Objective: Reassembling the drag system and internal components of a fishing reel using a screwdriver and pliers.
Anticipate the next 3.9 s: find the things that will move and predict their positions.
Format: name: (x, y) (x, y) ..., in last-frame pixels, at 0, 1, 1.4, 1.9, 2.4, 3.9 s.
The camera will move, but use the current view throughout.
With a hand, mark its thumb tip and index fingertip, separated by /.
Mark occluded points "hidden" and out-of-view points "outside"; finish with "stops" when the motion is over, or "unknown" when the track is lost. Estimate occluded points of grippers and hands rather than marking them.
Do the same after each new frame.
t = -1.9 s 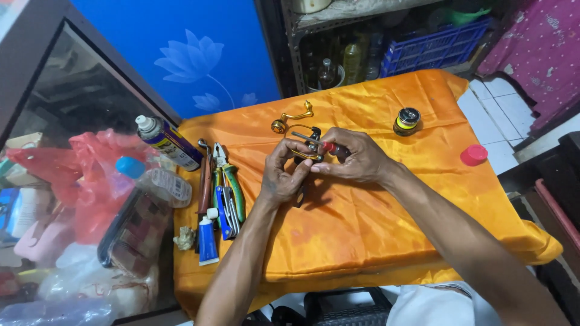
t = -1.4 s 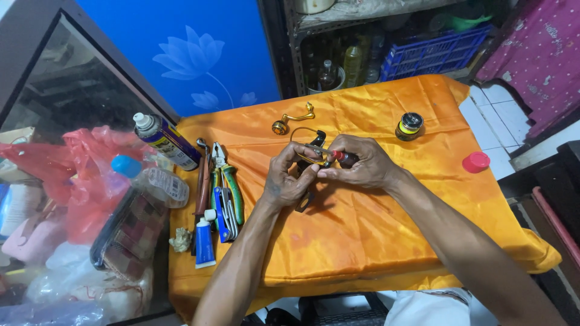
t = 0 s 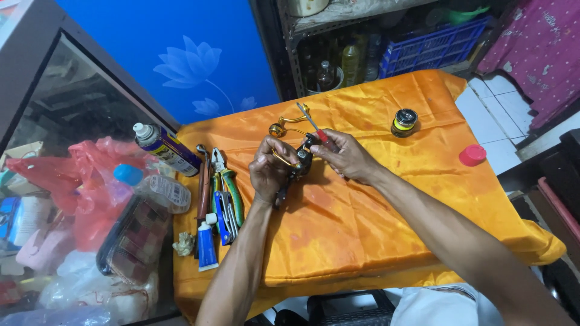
black fishing reel with gold bail wire: (301, 159) (312, 151) (310, 154) (295, 155) (285, 156) (286, 160)
red-handled screwdriver: (321, 134) (346, 118) (342, 124) (332, 139) (336, 166) (339, 169)
left hand: (263, 157)/(281, 151) (290, 148)/(281, 130) (334, 164)/(297, 121) (310, 159)/(305, 140) (284, 154)/(289, 140) (306, 163)/(298, 152)
right hand: (312, 148)/(309, 142) (323, 133)/(329, 133) (318, 141)/(325, 139) (320, 148)/(312, 147) (349, 172)/(342, 160) (355, 175)/(347, 168)

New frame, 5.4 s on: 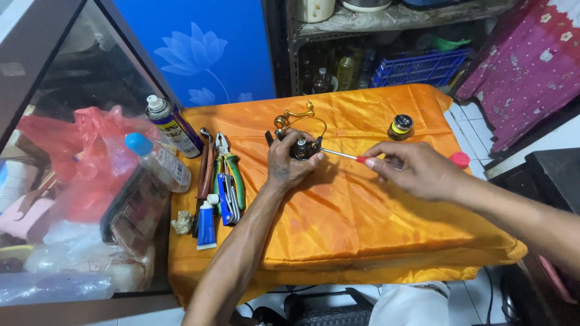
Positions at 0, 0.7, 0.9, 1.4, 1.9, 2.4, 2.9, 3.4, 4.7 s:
red-handled screwdriver: (361, 159) (361, 162) (360, 164) (361, 163) (364, 165) (364, 162) (364, 159) (366, 167) (371, 165)
right hand: (368, 162)/(361, 160) (372, 165)/(361, 162) (371, 177)/(368, 164) (373, 161)/(369, 165) (376, 167)/(367, 163) (381, 173)/(371, 158) (379, 170)/(369, 159) (384, 173)/(379, 162) (383, 178)/(380, 170)

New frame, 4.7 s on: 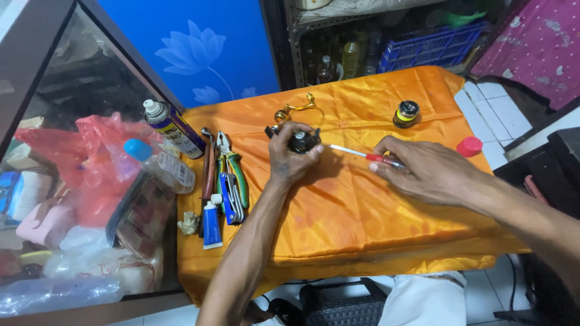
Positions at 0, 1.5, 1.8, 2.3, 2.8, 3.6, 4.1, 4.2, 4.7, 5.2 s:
black fishing reel with gold bail wire: (300, 141) (312, 137) (321, 148) (320, 135) (317, 142) (333, 152) (316, 142) (316, 142) (316, 144) (320, 149)
red-handled screwdriver: (372, 157) (218, 170) stops
left hand: (323, 146)/(311, 131) (333, 147)/(300, 101) (340, 169)/(316, 109) (324, 151)/(307, 97) (329, 156)/(318, 123) (341, 166)/(343, 122) (329, 151)/(318, 109) (329, 152)/(319, 109) (332, 154)/(321, 125) (335, 159)/(328, 132)
right hand: (383, 171)/(380, 162) (313, 145)/(332, 97) (328, 133)/(310, 117) (339, 141)/(335, 101) (327, 173)/(332, 118) (331, 142)/(332, 118) (323, 168)/(329, 132) (321, 168)/(323, 128) (325, 163)/(324, 130) (330, 154)/(326, 133)

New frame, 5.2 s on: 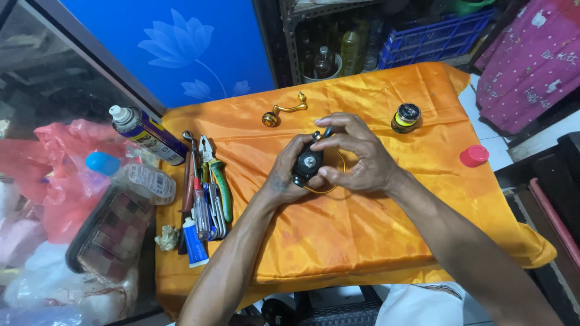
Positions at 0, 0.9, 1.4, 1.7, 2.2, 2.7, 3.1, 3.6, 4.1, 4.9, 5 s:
black fishing reel with gold bail wire: (308, 163) (316, 170) (315, 171) (314, 170) (314, 170) (314, 170) (283, 143) (300, 145) (315, 132) stops
left hand: (326, 172)/(318, 143) (334, 181)/(334, 150) (332, 188)/(332, 150) (332, 187)/(332, 149) (331, 184)/(331, 148) (331, 185)/(331, 150) (315, 151)/(287, 125) (329, 163)/(290, 125) (314, 151)/(274, 122) (294, 133)/(307, 120) (296, 135)/(309, 123)
right hand: (319, 171)/(314, 147) (319, 178)/(312, 160) (319, 175)/(315, 163) (320, 174)/(315, 163) (321, 174)/(315, 164) (320, 173)/(314, 162) (326, 169)/(327, 125) (306, 165)/(305, 136) (321, 139)/(322, 120) (328, 136)/(328, 120) (330, 133)/(328, 119)

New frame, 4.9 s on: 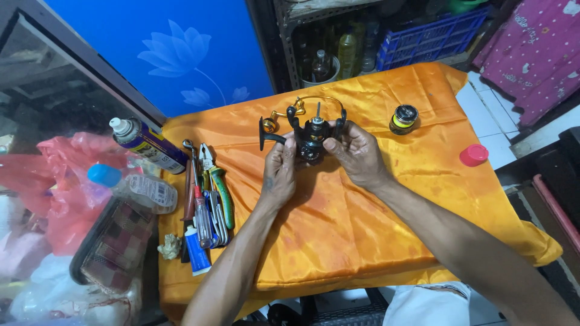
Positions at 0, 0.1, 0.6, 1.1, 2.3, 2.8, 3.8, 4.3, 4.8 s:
black fishing reel with gold bail wire: (313, 140) (313, 140) (313, 139) (309, 136) (304, 146) (291, 172) (242, 154) (253, 150) (271, 141)
left hand: (291, 138)/(303, 125) (293, 141)/(306, 128) (302, 136)/(304, 119) (301, 143)/(302, 127) (294, 151)/(299, 126) (280, 161)/(289, 145) (224, 149)/(243, 140) (235, 142)/(252, 134) (253, 124)/(266, 125)
right hand: (324, 140)/(324, 124) (327, 137)/(325, 123) (328, 133)/(325, 118) (310, 159)/(322, 110) (314, 162)/(317, 135) (303, 189)/(305, 183) (335, 127)/(337, 113) (318, 148)/(316, 143) (320, 152)/(316, 146)

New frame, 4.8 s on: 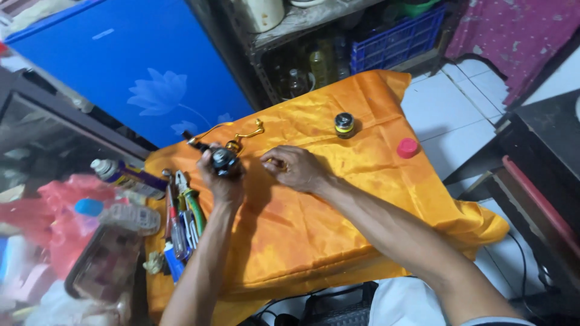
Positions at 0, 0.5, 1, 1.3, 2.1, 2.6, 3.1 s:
black fishing reel with gold bail wire: (223, 161) (250, 155) (253, 149) (257, 147) (259, 145) (257, 149) (249, 160)
left hand: (204, 150)/(218, 149) (241, 153)/(236, 141) (249, 158)/(241, 144) (252, 156)/(245, 144) (254, 154)/(250, 138) (254, 155)/(243, 141) (217, 156)/(244, 144)
right hand: (266, 165)/(261, 160) (263, 166)/(262, 146) (266, 155)/(266, 134) (267, 151)/(266, 132) (269, 149)/(272, 123) (266, 158)/(270, 136) (255, 173)/(258, 153)

